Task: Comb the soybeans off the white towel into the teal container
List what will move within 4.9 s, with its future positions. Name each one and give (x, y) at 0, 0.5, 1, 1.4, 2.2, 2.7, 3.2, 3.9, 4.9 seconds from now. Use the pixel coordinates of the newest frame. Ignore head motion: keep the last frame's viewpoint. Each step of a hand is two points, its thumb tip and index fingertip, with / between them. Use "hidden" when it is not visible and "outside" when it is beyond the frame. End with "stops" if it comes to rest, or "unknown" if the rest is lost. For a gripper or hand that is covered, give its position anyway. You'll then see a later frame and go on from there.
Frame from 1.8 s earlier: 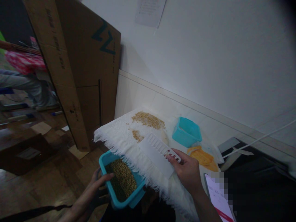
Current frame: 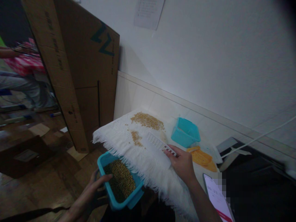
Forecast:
right hand: (166, 150)/(163, 147) (165, 149)/(161, 147) (165, 151)/(161, 149) (163, 151)/(159, 150) (163, 154)/(158, 152) (165, 155)/(162, 153) (168, 161)/(164, 158) (165, 163)/(161, 161) (157, 159)/(154, 156)

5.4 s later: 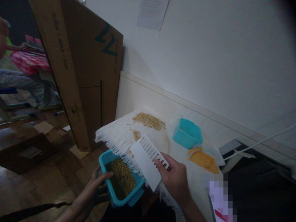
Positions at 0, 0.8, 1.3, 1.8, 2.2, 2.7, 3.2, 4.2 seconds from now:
left hand: (114, 168)/(107, 164) (113, 167)/(106, 163) (113, 168)/(105, 163) (113, 167)/(106, 164) (112, 167)/(105, 164) (111, 166)/(103, 163) (109, 164)/(102, 162) (108, 164)/(101, 161)
right hand: (156, 159)/(153, 155) (154, 166)/(149, 161) (160, 164)/(157, 161) (171, 152)/(170, 151) (171, 150)/(169, 149) (159, 142)/(155, 139) (150, 141)/(144, 139) (148, 143)/(142, 142)

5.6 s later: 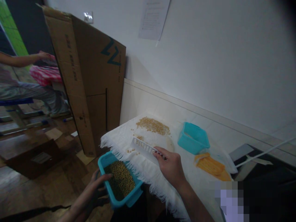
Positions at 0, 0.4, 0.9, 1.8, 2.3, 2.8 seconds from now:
small pile of soybeans: (136, 146) (135, 146) (135, 147) (131, 148) (137, 143) (137, 143)
right hand: (156, 152)/(151, 149) (156, 152)/(150, 149) (153, 153)/(148, 149) (144, 154)/(140, 151) (138, 158)/(132, 153) (158, 146)/(156, 144)

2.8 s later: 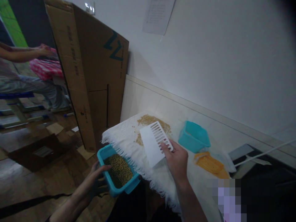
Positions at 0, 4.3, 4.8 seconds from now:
right hand: (160, 143)/(157, 142) (154, 130)/(152, 128) (152, 124)/(149, 121)

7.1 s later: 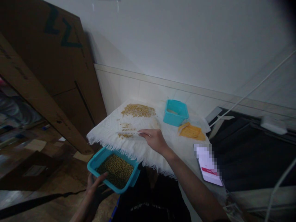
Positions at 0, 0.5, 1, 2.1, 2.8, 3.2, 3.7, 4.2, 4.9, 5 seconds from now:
right hand: (141, 134)/(135, 133) (143, 136)/(137, 136) (142, 133)/(140, 128) (151, 128)/(147, 126) (151, 132)/(147, 129) (153, 134)/(149, 131) (153, 136)/(149, 134) (152, 136)/(148, 134) (150, 138)/(146, 136) (149, 138)/(145, 136)

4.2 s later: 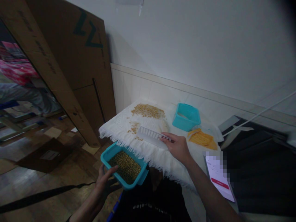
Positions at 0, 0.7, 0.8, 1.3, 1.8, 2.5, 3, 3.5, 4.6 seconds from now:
right hand: (162, 137)/(158, 135) (160, 139)/(156, 136) (159, 139)/(155, 136) (166, 141)/(163, 139) (167, 145)/(164, 142) (161, 140)/(157, 138) (156, 142)/(151, 140) (162, 142)/(159, 139) (156, 138)/(153, 136)

